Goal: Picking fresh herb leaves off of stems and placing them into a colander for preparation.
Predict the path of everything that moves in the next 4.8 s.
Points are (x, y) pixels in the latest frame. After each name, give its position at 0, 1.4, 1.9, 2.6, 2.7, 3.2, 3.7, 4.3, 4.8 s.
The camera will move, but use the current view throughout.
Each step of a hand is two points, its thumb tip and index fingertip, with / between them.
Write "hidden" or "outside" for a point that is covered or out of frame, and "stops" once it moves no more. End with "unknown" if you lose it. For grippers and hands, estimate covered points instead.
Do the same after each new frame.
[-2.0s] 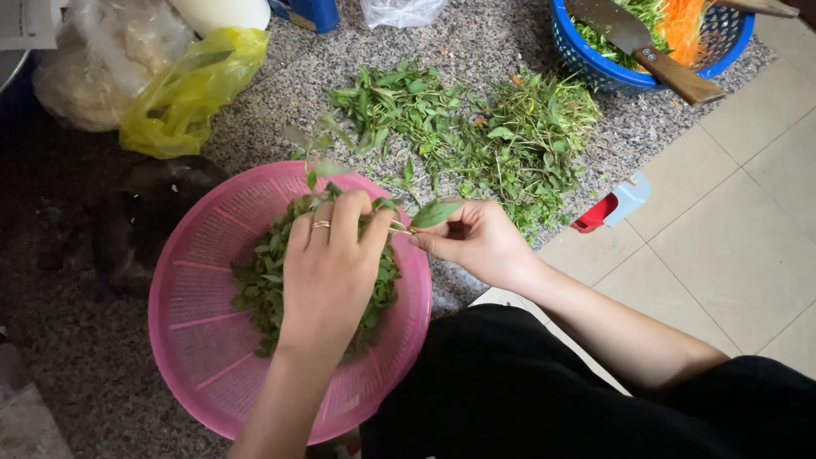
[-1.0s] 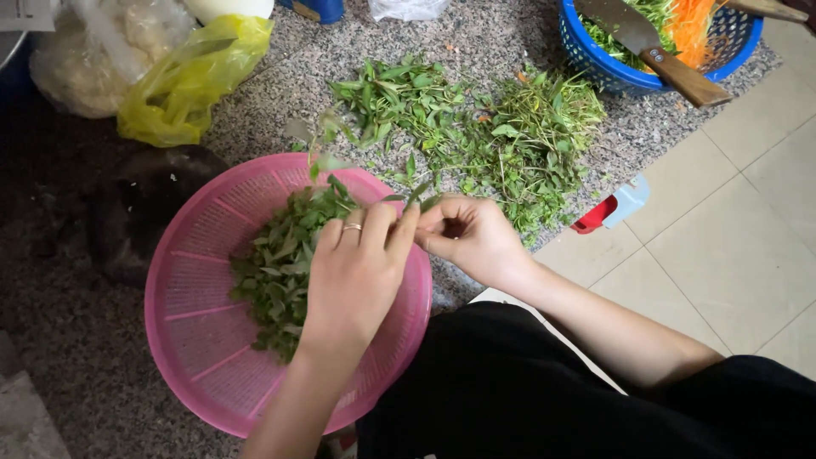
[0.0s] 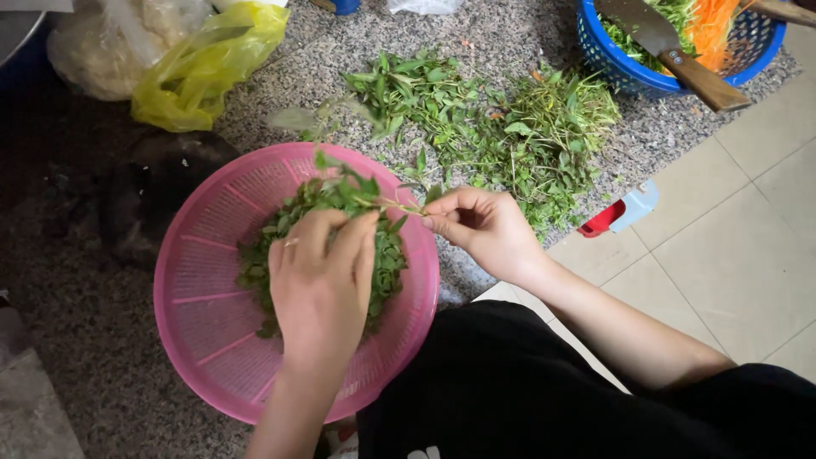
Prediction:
long thin herb sprig: (367, 199) (388, 161) (354, 186) (345, 205) (348, 196) (347, 203) (347, 215) (345, 215) (352, 222)
left hand: (366, 217)/(372, 217) (313, 238)/(321, 224) (358, 197)/(353, 189) (300, 209)/(302, 206) (290, 216)/(286, 205) (306, 204)/(329, 197) (334, 211)/(316, 200) (327, 200)/(319, 203) (311, 219)/(313, 213)
right hand: (427, 227)/(426, 218) (436, 209)/(433, 203) (425, 223)/(423, 215) (425, 230)/(422, 221) (429, 227)/(426, 219) (426, 236)/(423, 228) (419, 236)/(419, 228) (417, 244)/(413, 236) (425, 232)/(422, 225)

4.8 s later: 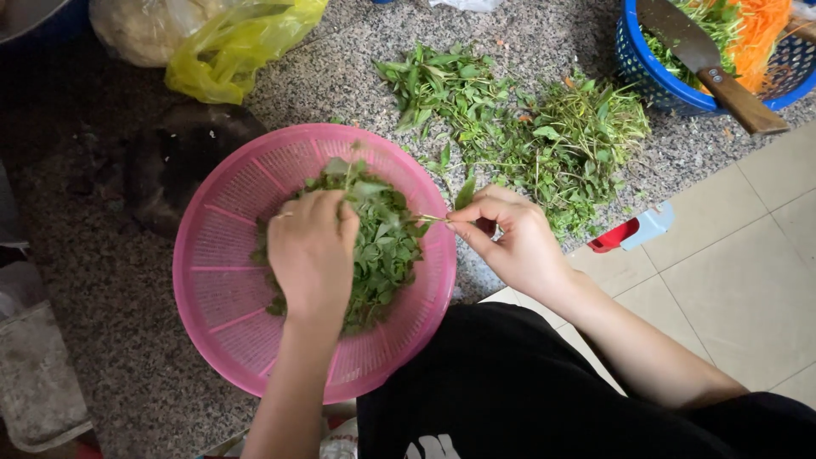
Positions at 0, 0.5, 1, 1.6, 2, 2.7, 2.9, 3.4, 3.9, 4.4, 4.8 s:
long thin herb sprig: (380, 210) (382, 207) (383, 213) (383, 220) (383, 226) (383, 233) (387, 228) (437, 207) (479, 173) (469, 179) (462, 177)
left hand: (340, 203)/(342, 198) (349, 215)/(344, 204) (364, 240)/(374, 216) (374, 225)/(366, 223) (368, 225)/(370, 220) (343, 234)/(342, 232) (325, 237)/(323, 226) (420, 203)/(416, 201) (482, 193)/(478, 183) (473, 194)/(471, 184) (404, 193)/(403, 184)
right hand: (452, 227)/(450, 220) (459, 223)/(456, 218) (464, 223)/(463, 219) (461, 224)/(458, 220) (458, 226)/(455, 225) (455, 232)/(454, 230) (465, 225)/(464, 224) (515, 197)/(513, 189) (491, 197)/(487, 190) (490, 202)/(483, 203) (488, 205)/(484, 202)

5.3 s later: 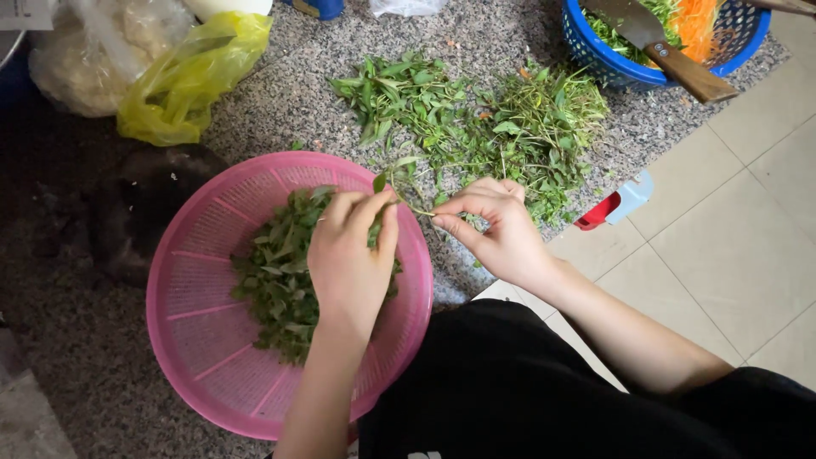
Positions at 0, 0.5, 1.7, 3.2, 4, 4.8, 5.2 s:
long thin herb sprig: (408, 204) (408, 209) (406, 225) (398, 235) (397, 236) (418, 240) hidden
left hand: (391, 209)/(392, 196) (330, 220)/(341, 203) (382, 241)/(386, 223) (368, 241)/(358, 198) (360, 237)/(370, 231) (335, 252)/(340, 250) (312, 298)/(294, 273)
right hand: (438, 220)/(435, 216) (438, 224)/(436, 221) (440, 222)/(441, 223) (429, 241)/(428, 240) (430, 245)/(431, 244) (426, 242)/(429, 243) (480, 127)/(490, 105)

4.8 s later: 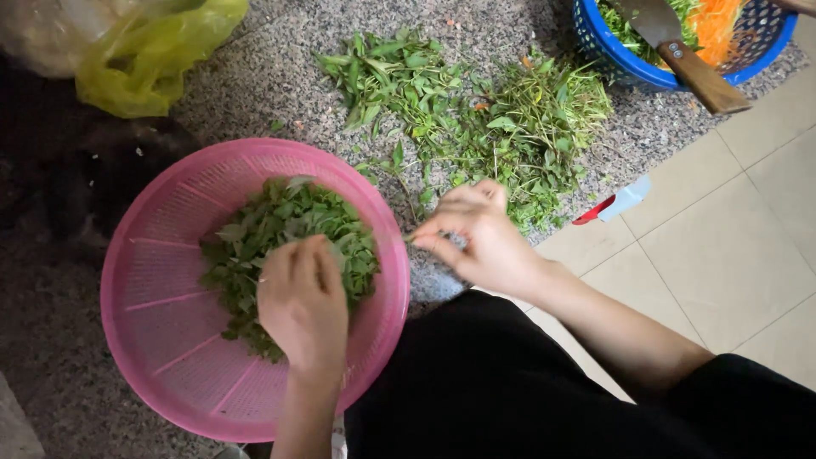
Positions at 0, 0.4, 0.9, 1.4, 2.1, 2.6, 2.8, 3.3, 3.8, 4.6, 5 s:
slender herb sprig with pale stem: (402, 182) (402, 182) (394, 167) (407, 160) (339, 218) (326, 247) (324, 249) (327, 247) (325, 261) (342, 257) (338, 248)
left hand: (319, 246)/(325, 244) (295, 289)/(276, 262) (319, 287)/(316, 270) (356, 251)/(358, 234) (325, 247)/(327, 235) (331, 221)/(341, 219) (330, 223)/(332, 227) (277, 242)/(294, 233) (305, 245)/(315, 239) (310, 270)/(315, 258) (296, 259)/(295, 247)
right hand: (416, 241)/(420, 242) (483, 117)/(495, 93) (407, 186)/(408, 194) (423, 182)/(410, 190) (376, 230)/(374, 224) (380, 254)/(379, 242) (378, 252)/(377, 244) (387, 254)/(385, 245) (384, 263)/(382, 256) (392, 260)/(394, 255) (381, 266)/(383, 263)

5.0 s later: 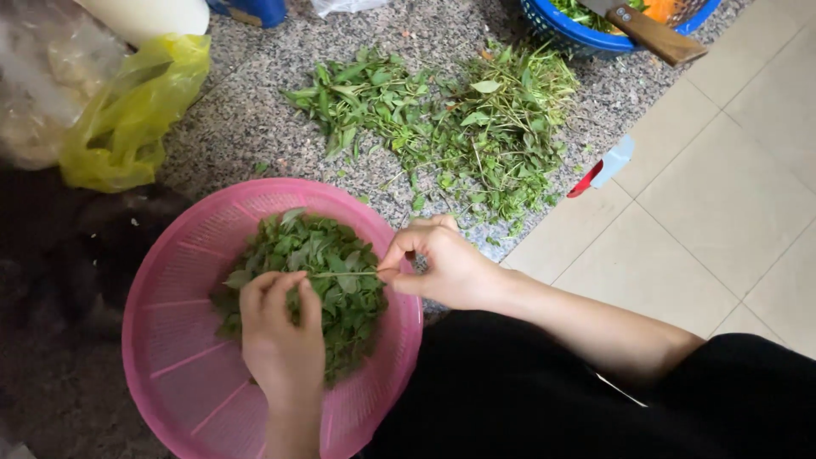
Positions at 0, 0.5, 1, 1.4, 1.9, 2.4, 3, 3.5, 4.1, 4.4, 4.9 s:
bushy branched herb sprig: hidden hidden hidden hidden (383, 138) (387, 104) (409, 162) (398, 118) (341, 144) (338, 147) (330, 156)
left hand: (306, 291)/(303, 280) (296, 312)/(274, 289) (331, 310)/(311, 283) (338, 311)/(321, 284) (340, 316)/(321, 287) (347, 317)/(328, 288) (353, 317)/(335, 286) (357, 312)/(342, 286) (371, 209)/(361, 178) (373, 214)/(373, 194) (376, 218)/(385, 220)
right hand: (389, 282)/(391, 279) (481, 95)/(496, 77) (410, 144)/(422, 125) (394, 149)/(400, 148) (385, 147)/(394, 158) (427, 129)/(425, 123) (443, 174)/(443, 185) (445, 160)/(440, 162) (397, 190)/(398, 195) (395, 193)/(396, 194) (392, 201)/(394, 199)

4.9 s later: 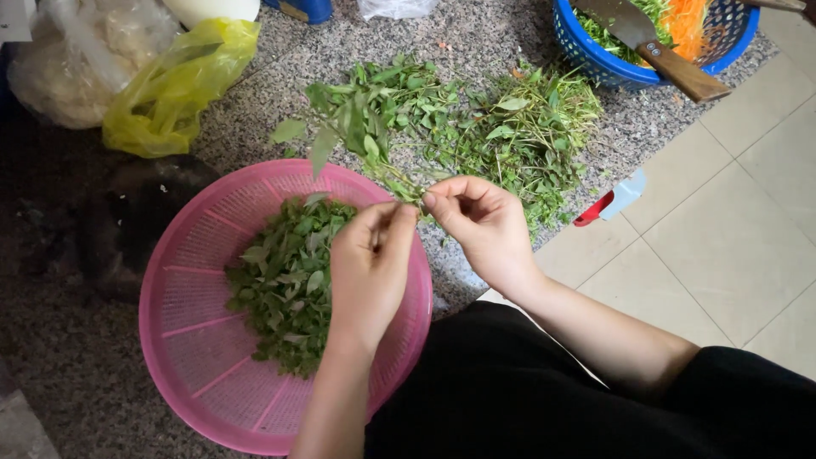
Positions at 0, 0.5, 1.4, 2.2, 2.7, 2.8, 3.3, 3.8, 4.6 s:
bushy branched herb sprig: (372, 150) (369, 157) (355, 172) (370, 155) (378, 154) (376, 154) (379, 152) (370, 167) (376, 166)
left hand: (409, 212)/(415, 217) (407, 215)/(402, 203) (389, 217)/(390, 208) (387, 206)/(395, 187) (397, 199)/(396, 192) (400, 198)/(397, 192) (351, 200)/(352, 198) (378, 199)/(376, 188) (392, 212)/(396, 202)
right hand: (424, 199)/(425, 198) (417, 206)/(417, 206) (410, 214)/(412, 213) (428, 186)/(426, 204) (430, 194)/(420, 210) (431, 195)/(421, 212) (430, 188)/(426, 205) (419, 202)/(418, 209) (422, 217)/(417, 221)

